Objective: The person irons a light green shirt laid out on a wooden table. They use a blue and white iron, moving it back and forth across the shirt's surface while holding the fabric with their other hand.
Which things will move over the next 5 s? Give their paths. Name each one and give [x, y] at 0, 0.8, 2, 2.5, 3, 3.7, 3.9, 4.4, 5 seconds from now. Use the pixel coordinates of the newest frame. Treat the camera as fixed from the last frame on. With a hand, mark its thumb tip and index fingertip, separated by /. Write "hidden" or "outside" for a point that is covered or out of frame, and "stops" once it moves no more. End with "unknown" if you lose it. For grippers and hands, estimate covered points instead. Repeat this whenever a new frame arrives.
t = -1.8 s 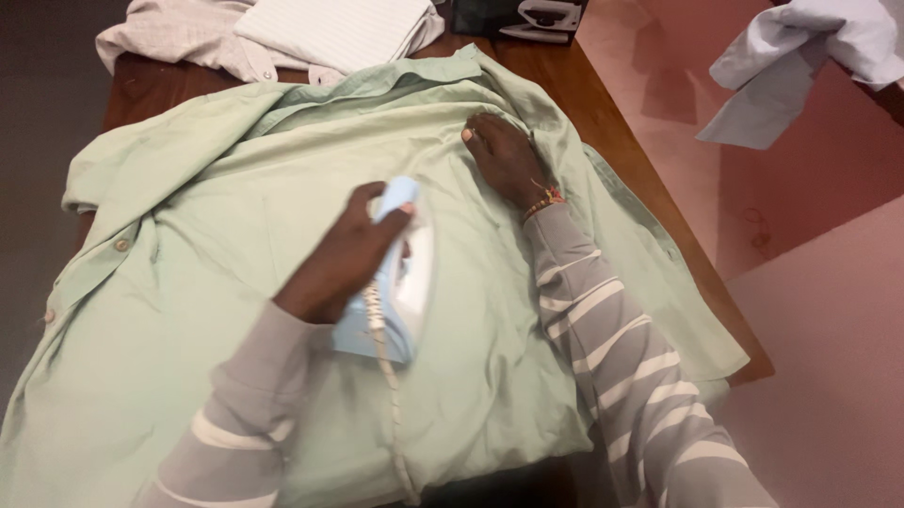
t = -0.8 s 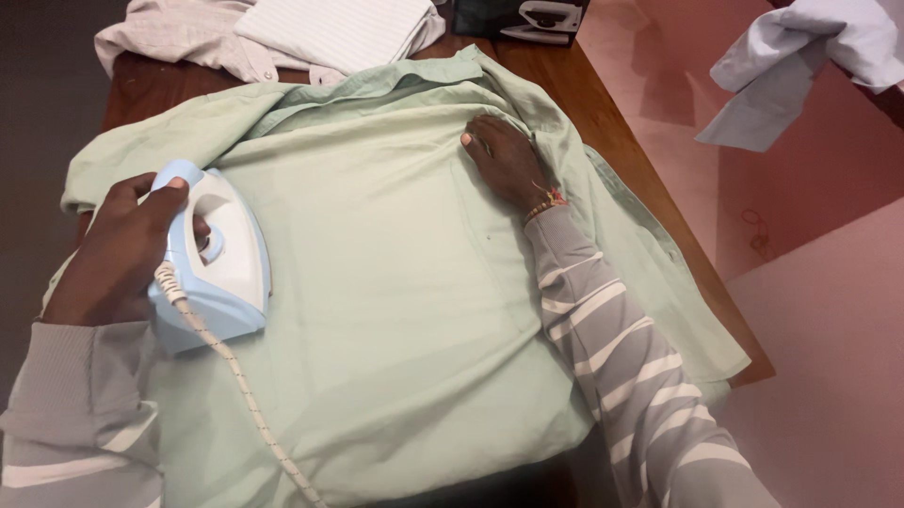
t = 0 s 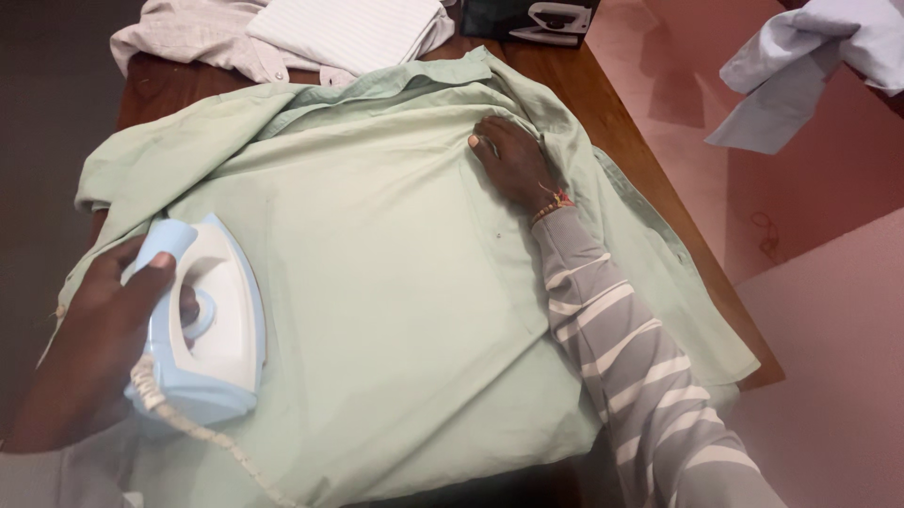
blue and white iron: [201, 322] [263, 377] [440, 369] [388, 272] [276, 226] [226, 261] [223, 286] [234, 353] [272, 401]
left hand: [168, 262]/[161, 251] [250, 315]/[233, 298] [475, 318]/[462, 282] [407, 206]/[389, 183] [261, 163]/[247, 162] [211, 193]/[197, 190] [206, 222]/[198, 217] [229, 293]/[218, 274] [280, 356]/[293, 320]

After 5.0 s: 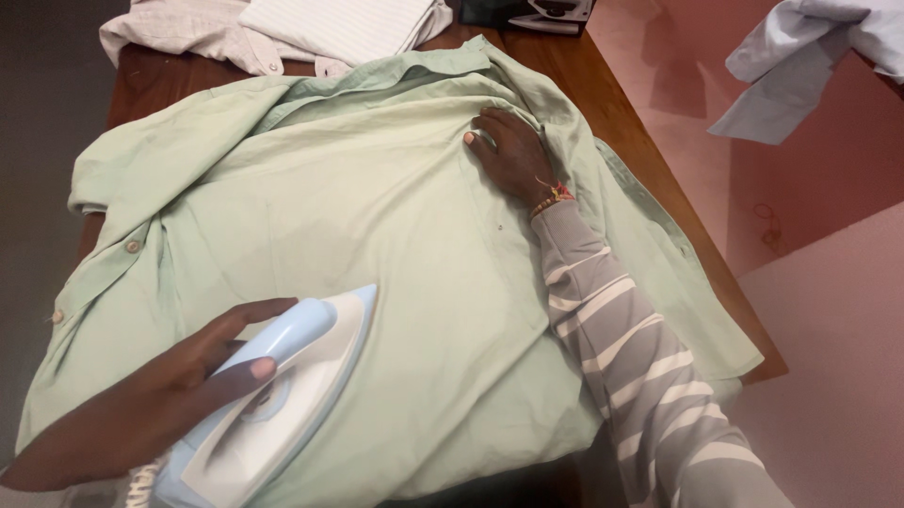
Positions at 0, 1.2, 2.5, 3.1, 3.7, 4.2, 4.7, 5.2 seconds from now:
blue and white iron: [268, 401] [385, 325] [235, 280] [208, 347] [229, 388] [262, 387] [280, 324] [254, 273]
left hand: [277, 356]/[289, 318] [418, 275]/[398, 238] [226, 214]/[193, 205] [197, 283]/[174, 272] [235, 344]/[239, 307] [281, 342]/[291, 299] [294, 263]/[292, 239] [250, 205]/[202, 182]

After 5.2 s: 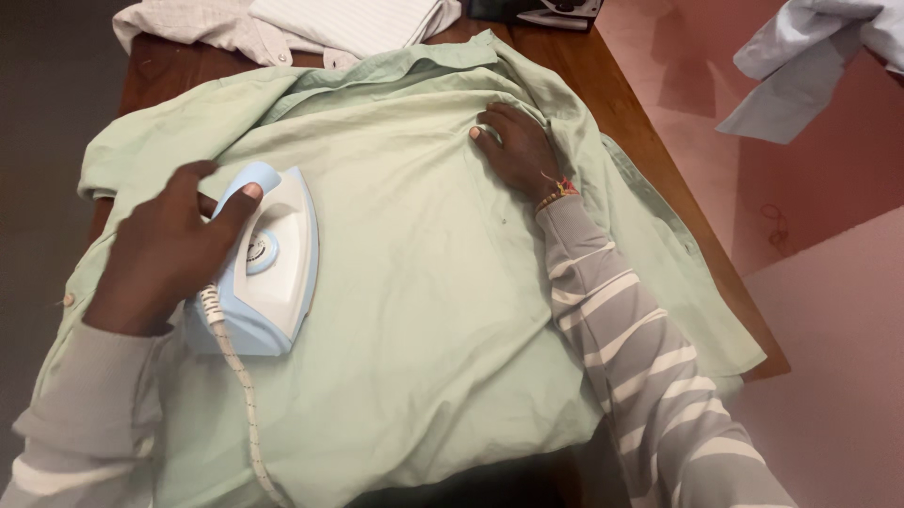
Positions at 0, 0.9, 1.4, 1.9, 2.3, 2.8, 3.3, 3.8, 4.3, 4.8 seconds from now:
blue and white iron: [258, 262] [264, 252] [264, 252] [266, 263] [301, 283] [374, 338] [352, 251] [338, 233] [313, 286] [343, 375]
left hand: [255, 195]/[208, 171] [427, 379]/[425, 303] [380, 329]/[363, 262] [266, 206]/[221, 181] [300, 239]/[296, 211] [389, 317]/[396, 252] [363, 202]/[343, 173] [347, 180]/[324, 155] [318, 237]/[301, 208] [355, 336]/[349, 287]
right hand: [475, 133]/[481, 121] [478, 132]/[484, 118] [478, 132]/[484, 116] [477, 133]/[484, 120] [479, 133]/[484, 121] [478, 133]/[484, 119] [476, 136]/[481, 119] [392, 209]/[390, 170] [404, 193]/[419, 140] [411, 187]/[423, 142]

